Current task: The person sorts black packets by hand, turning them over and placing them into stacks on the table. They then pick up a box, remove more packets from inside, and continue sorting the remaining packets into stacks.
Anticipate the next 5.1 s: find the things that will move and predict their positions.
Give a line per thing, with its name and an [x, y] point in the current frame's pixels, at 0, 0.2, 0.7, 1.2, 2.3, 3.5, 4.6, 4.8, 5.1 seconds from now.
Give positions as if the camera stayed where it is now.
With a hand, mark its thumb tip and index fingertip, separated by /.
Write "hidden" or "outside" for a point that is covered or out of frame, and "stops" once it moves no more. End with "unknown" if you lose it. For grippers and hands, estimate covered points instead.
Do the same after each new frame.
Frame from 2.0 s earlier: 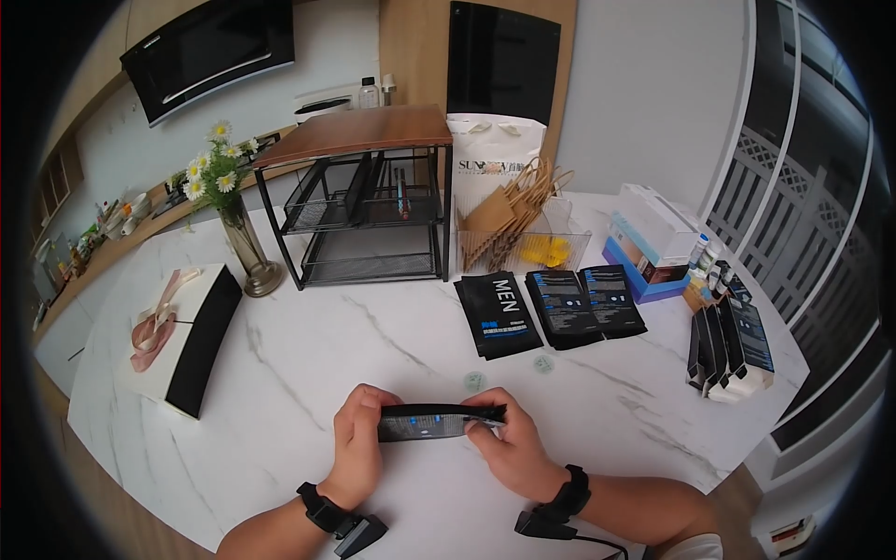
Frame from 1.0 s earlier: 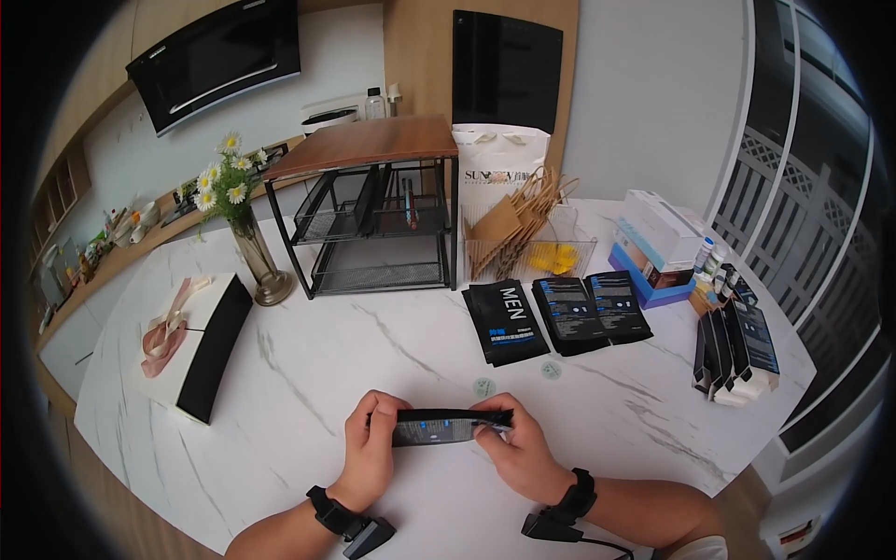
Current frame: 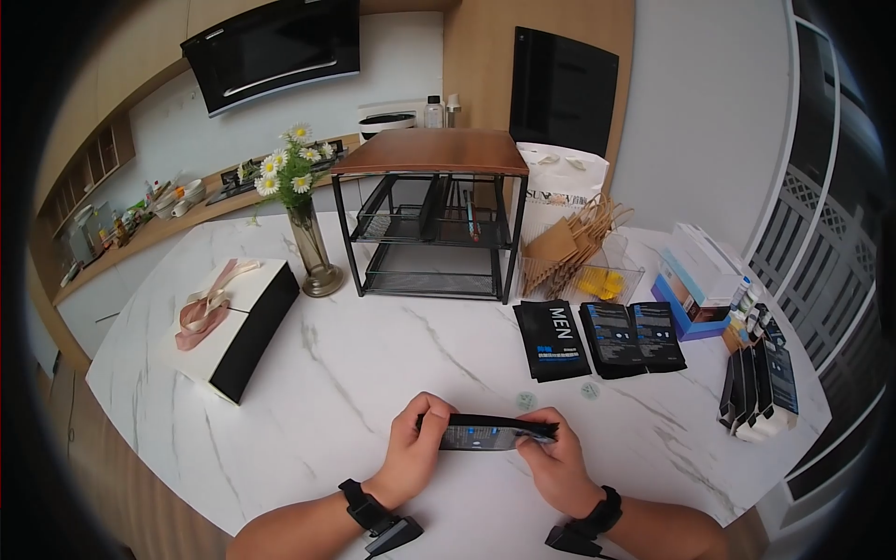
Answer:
stack of black packets: [490, 433] [490, 432] [489, 432] [489, 432] [490, 433] [512, 485] [526, 475] [504, 465] [460, 439]
left hand: [440, 404]/[455, 418] [440, 403]/[455, 419] [438, 405]/[455, 418] [438, 405]/[454, 418] [438, 403]/[453, 419] [533, 540]/[520, 425] [537, 528]/[514, 432] [527, 517]/[522, 438] [447, 438]/[498, 425]
right hand: [519, 439]/[520, 425] [519, 439]/[520, 426] [520, 439]/[521, 425] [519, 438]/[520, 425] [519, 440]/[520, 424] [536, 486]/[515, 469] [491, 544]/[514, 439] [502, 540]/[541, 402] [473, 535]/[490, 471]

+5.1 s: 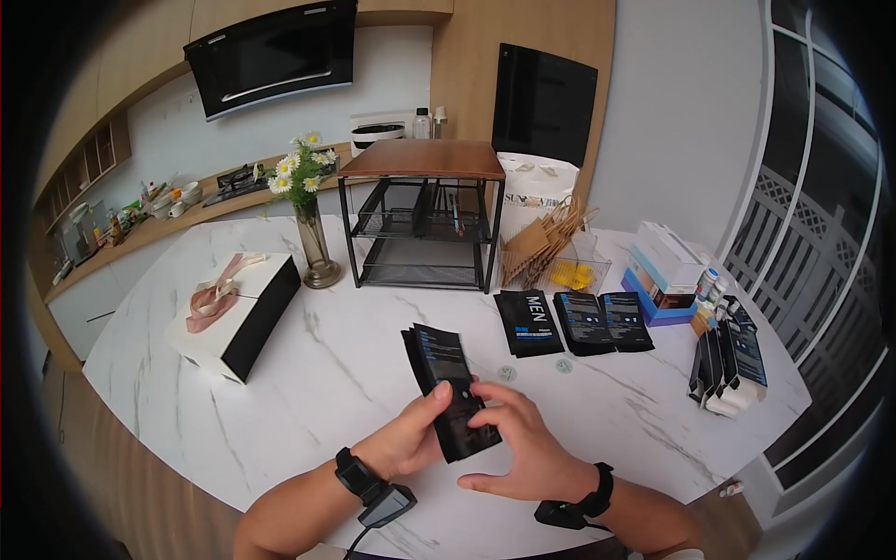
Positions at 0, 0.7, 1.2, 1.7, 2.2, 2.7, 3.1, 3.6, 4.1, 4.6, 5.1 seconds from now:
stack of black packets: [451, 392] [452, 399] [414, 324] [403, 322] stops
stack of black packets: [528, 323] [528, 323] [528, 323] [528, 323] [528, 323] [528, 323] [528, 323] [526, 318] [524, 321] [496, 320] [508, 359]
left hand: [441, 384]/[483, 383] [457, 391]/[497, 399] [332, 338]/[353, 346] [343, 341]/[361, 345] [367, 354]/[368, 349] [384, 378]/[363, 342] [383, 378]/[363, 342] [376, 374]/[357, 341] [376, 376]/[356, 342] [376, 373]/[353, 339] [369, 366]/[345, 339]
right hand: [465, 480]/[477, 416] [462, 455]/[456, 411] [415, 348]/[399, 322] [386, 365]/[393, 330] [509, 341]/[518, 321] [414, 354]/[435, 338] [446, 336]/[467, 330] [524, 323]/[546, 305] [504, 331]/[544, 311] [492, 324]/[503, 308] [508, 366]/[509, 340]

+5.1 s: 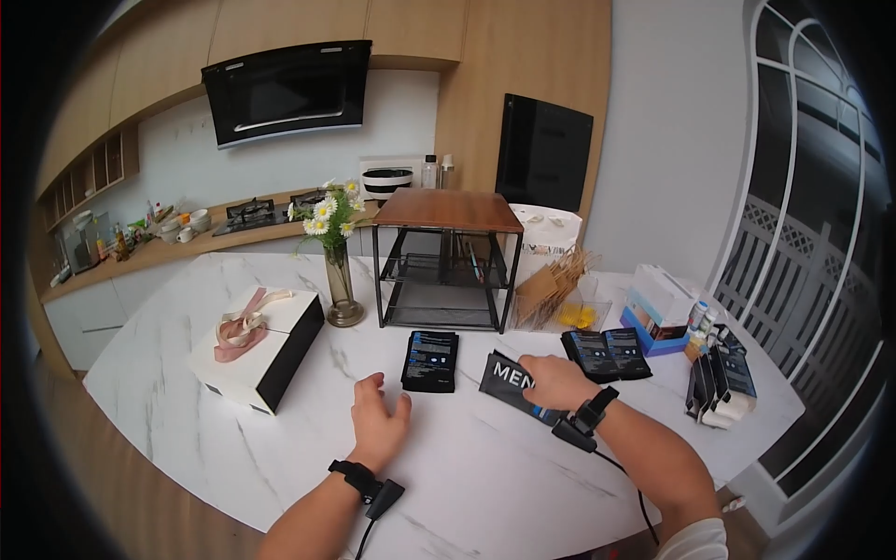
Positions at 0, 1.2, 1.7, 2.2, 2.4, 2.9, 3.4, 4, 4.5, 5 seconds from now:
stack of black packets: [529, 389] [527, 400] [533, 392] [522, 403] [517, 406] [521, 401] [521, 406] [522, 405] [551, 402] [541, 427]
left hand: [405, 398]/[379, 374] [514, 429]/[514, 406] [494, 422]/[491, 398] [494, 423]/[484, 404] [495, 425]/[484, 409] [475, 403]/[480, 411] [474, 400]/[482, 411] [478, 402]/[486, 412] [544, 461]/[533, 415] [550, 488]/[527, 408]
right hand: [529, 395]/[529, 373] [523, 424]/[520, 402] [550, 407]/[562, 365] [538, 418]/[537, 399] [534, 422]/[535, 404] [538, 418]/[543, 393] [531, 427]/[534, 409] [533, 428]/[536, 409] [556, 413]/[560, 398] [550, 435]/[546, 430]

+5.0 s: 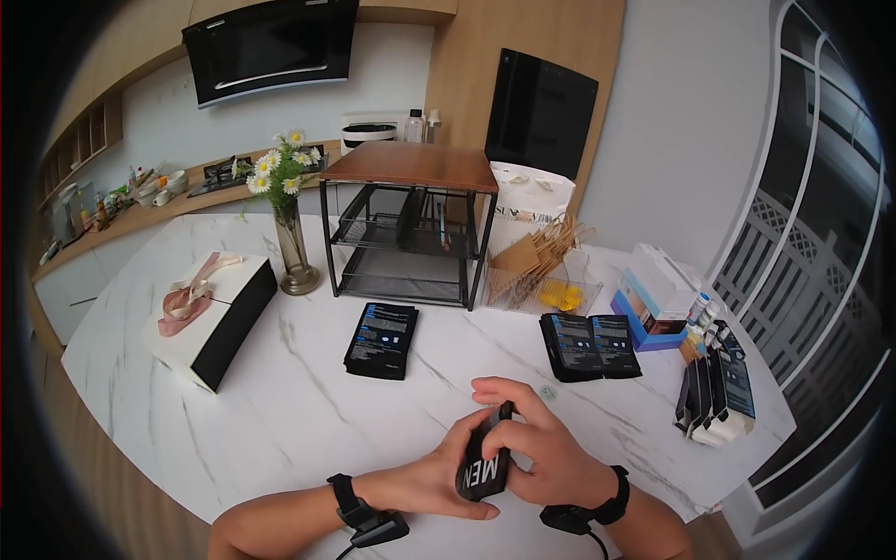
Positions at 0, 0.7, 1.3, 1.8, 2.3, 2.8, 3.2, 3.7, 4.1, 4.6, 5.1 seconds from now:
stack of black packets: [484, 455] [490, 448] [488, 440] [480, 431] [485, 419] [488, 415] [481, 409] stops
left hand: [496, 517]/[483, 411] [496, 507]/[482, 414] [498, 505]/[484, 408] [478, 478]/[492, 434] [466, 440]/[462, 412] [465, 440]/[459, 412] [471, 439]/[463, 415] [474, 441]/[463, 418] [470, 435]/[461, 410] [465, 433]/[441, 374] [462, 427]/[458, 400]
right hand: [502, 457]/[495, 454] [473, 505]/[474, 408] [496, 488]/[494, 380] [479, 453]/[461, 430] [475, 442]/[474, 417] [476, 440]/[468, 423] [477, 442]/[471, 418] [480, 435]/[470, 419] [482, 432]/[482, 410] [486, 434]/[504, 380] [485, 430]/[492, 400]

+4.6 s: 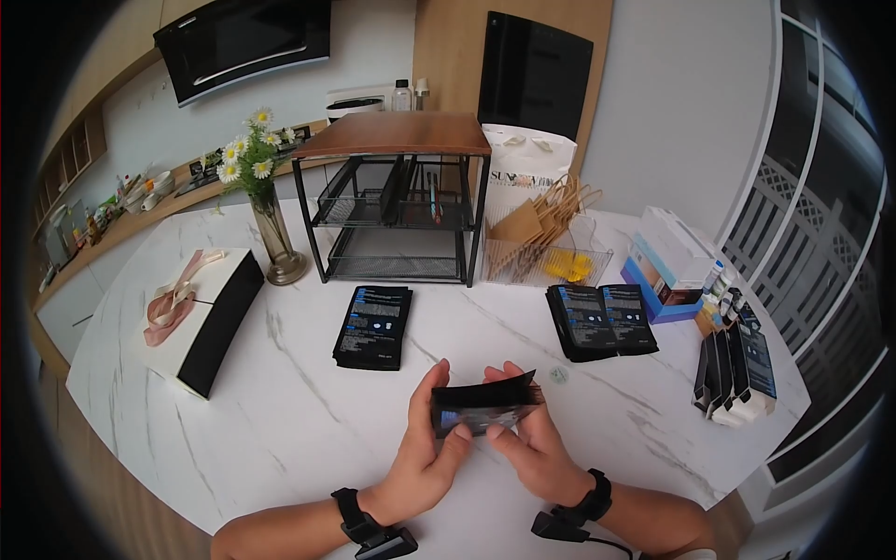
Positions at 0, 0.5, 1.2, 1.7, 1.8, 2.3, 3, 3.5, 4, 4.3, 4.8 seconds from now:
stack of black packets: [483, 405] [481, 404] [479, 399] [468, 416] [475, 423] [485, 440] [483, 439] [491, 435] [486, 434] [486, 432] [490, 438]
left hand: [467, 432]/[435, 366] [463, 426]/[457, 395] [462, 424]/[454, 403] [461, 416]/[462, 397] [468, 423]/[469, 404] [479, 439]/[479, 421] [479, 436]/[482, 421] [483, 436]/[487, 421] [477, 433]/[483, 419] [477, 424]/[486, 417] [462, 440]/[496, 433]
right hand: [491, 431]/[509, 368] [490, 425]/[496, 390] [487, 425]/[492, 397] [482, 440]/[476, 407] [487, 426]/[478, 399] [504, 410]/[491, 403] [517, 398]/[501, 391] [503, 418]/[492, 399] [507, 403]/[497, 400] [507, 404]/[496, 404] [514, 402]/[500, 408]

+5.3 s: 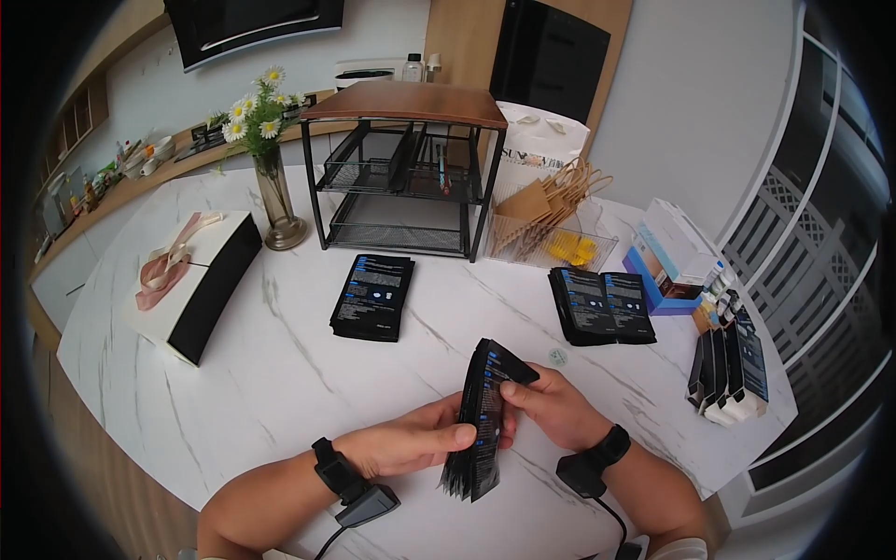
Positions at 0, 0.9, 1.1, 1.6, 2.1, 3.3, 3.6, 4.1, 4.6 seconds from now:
stack of black packets: [483, 417] [473, 414] [472, 413] [469, 417] [464, 415] [459, 408] [452, 401] [457, 408] [466, 414]
left hand: [474, 431]/[511, 406] [481, 423]/[502, 423] [486, 427]/[502, 425] [492, 448]/[502, 424] [466, 447]/[499, 418] [464, 433]/[490, 407] [459, 392]/[482, 401] [479, 414]/[490, 417] [475, 439]/[497, 422]
right hand: [502, 386]/[490, 395] [495, 389]/[485, 398] [495, 389]/[484, 392] [496, 395]/[483, 375] [495, 400]/[486, 368] [476, 410]/[506, 352] [475, 433]/[480, 412] [475, 437]/[478, 424] [498, 398]/[496, 378]

